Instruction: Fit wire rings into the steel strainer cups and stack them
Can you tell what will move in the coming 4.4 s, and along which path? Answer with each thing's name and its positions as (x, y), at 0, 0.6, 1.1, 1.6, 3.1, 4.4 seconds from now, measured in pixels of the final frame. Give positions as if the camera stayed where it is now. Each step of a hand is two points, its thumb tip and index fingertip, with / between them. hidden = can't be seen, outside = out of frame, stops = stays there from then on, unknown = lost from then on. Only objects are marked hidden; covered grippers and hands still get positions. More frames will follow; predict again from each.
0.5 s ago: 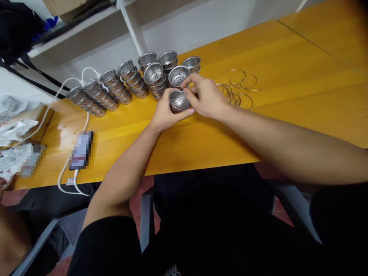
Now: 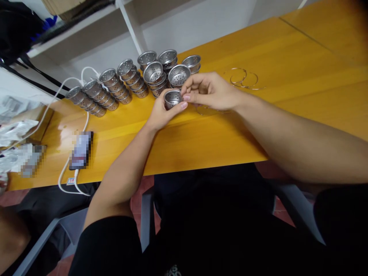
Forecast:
perforated steel strainer cup: (173, 99) (176, 100) (176, 100) (174, 99) (181, 72) (179, 75)
left hand: (184, 110)/(179, 93) (185, 113)/(179, 91) (185, 113)/(178, 92) (185, 110)/(176, 88) (182, 107)/(173, 82) (182, 107)/(174, 84)
right hand: (178, 103)/(183, 97) (174, 107)/(185, 97) (173, 109)/(185, 98) (177, 104)/(183, 96) (177, 92)/(180, 61) (173, 94)/(177, 70)

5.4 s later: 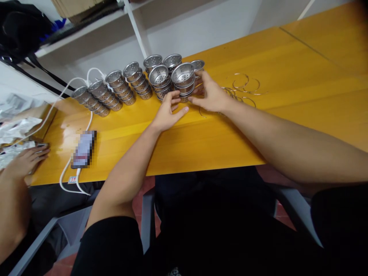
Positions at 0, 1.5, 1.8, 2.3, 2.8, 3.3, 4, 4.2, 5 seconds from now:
perforated steel strainer cup: (198, 66) (198, 66) (198, 67) (194, 95) (188, 103) (195, 90) (174, 94) (177, 96) (177, 97)
perforated steel strainer cup: (198, 76) (198, 76) (196, 77) (190, 108) (183, 112) (184, 110) (184, 116) stops
left hand: (187, 109)/(180, 94) (189, 114)/(187, 107) (188, 115)/(186, 105) (193, 119)/(186, 93) (191, 121)/(185, 91) (187, 123)/(184, 96) (182, 105)/(174, 83) (184, 109)/(176, 84) (185, 109)/(177, 84)
right hand: (179, 103)/(186, 76) (199, 83)/(206, 50) (195, 82)/(202, 60) (185, 110)/(192, 89) (181, 117)/(181, 99) (191, 104)/(187, 85) (183, 123)/(180, 105) (208, 99)/(208, 97) (211, 94)/(213, 92)

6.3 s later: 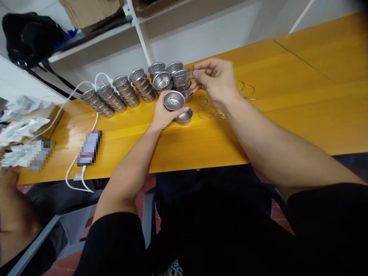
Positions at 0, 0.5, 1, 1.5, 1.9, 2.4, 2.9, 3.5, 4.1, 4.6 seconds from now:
perforated steel strainer cup: (174, 101) (175, 98) (180, 103) (180, 103) (179, 102) (175, 101) (175, 102) (176, 102) (174, 100) (164, 100)
thin wire ring: (187, 78) (180, 94) (181, 97) (181, 98) (180, 97) (177, 98) (177, 100) (177, 101) hidden hidden
left hand: (184, 113)/(173, 93) (183, 110)/(173, 89) (190, 118)/(180, 90) (191, 116)/(180, 91) (188, 112)/(180, 92) (180, 110)/(179, 94) (185, 113)/(179, 94) (186, 113)/(179, 93) (182, 110)/(175, 90) (175, 111)/(168, 92)
right hand: (180, 69)/(192, 69) (175, 96)/(184, 93) (174, 95)/(182, 95) (174, 93)/(182, 95) (172, 93)/(182, 94) (174, 105)/(185, 97) (169, 108)/(185, 97) (168, 109)/(183, 100) (177, 110)/(174, 105) (177, 101)/(172, 88)

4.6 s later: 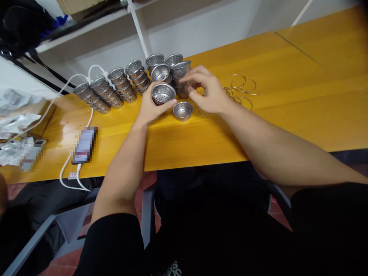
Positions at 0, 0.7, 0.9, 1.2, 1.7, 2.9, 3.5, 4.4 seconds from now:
perforated steel strainer cup: (163, 94) (148, 103) stops
perforated steel strainer cup: (183, 111) (183, 111) (183, 111) (183, 111) (185, 111) (178, 100) stops
thin wire ring: hidden hidden hidden hidden (205, 98) (183, 91) (183, 88) (181, 91)
left hand: (175, 106)/(167, 87) (158, 108)/(146, 97) (158, 108)/(148, 97) (156, 104)/(145, 95) (188, 127)/(187, 99) (188, 113)/(179, 92) (185, 111)/(176, 88) (185, 112)/(176, 89)
right hand: (178, 96)/(172, 82) (183, 90)/(181, 89) (190, 82)/(187, 85) (206, 90)/(202, 92) (211, 101)/(209, 101) (178, 88)/(181, 89) (177, 85)/(180, 85) (174, 92)/(182, 92)

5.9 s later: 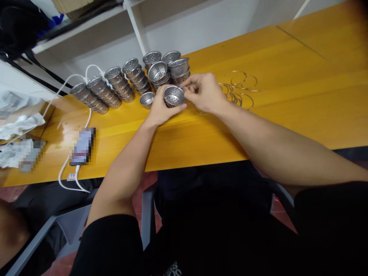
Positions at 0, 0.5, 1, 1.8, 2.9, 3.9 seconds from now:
perforated steel strainer cup: (174, 97) (174, 96) (176, 98) (174, 98) (169, 95) (145, 93)
left hand: (185, 109)/(175, 88) (186, 113)/(176, 88) (187, 109)/(178, 91) (186, 111)/(177, 91) (180, 108)/(172, 85) (155, 99)/(140, 86)
right hand: (172, 93)/(180, 93) (173, 92)/(180, 92) (169, 92)/(177, 92) (171, 102)/(183, 96) (169, 106)/(172, 103) (182, 76)/(184, 80)

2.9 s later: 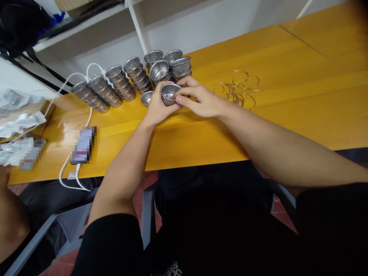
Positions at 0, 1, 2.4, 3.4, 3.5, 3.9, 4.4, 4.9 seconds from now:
perforated steel strainer cup: (170, 94) (146, 92) stops
short stack of steel strainer cups: (83, 92) (83, 92) (81, 92) (70, 78) (68, 77) (63, 70) (175, 83) (174, 86)
left hand: (181, 107)/(174, 84) (156, 98)/(141, 85) (126, 95)/(101, 92) unknown
right hand: (170, 105)/(173, 102) (184, 75)/(186, 79) (185, 76)/(187, 83) (183, 74)/(185, 85) (183, 74)/(185, 85) (181, 77)/(184, 85) (171, 92)/(173, 72) (170, 108)/(170, 94)

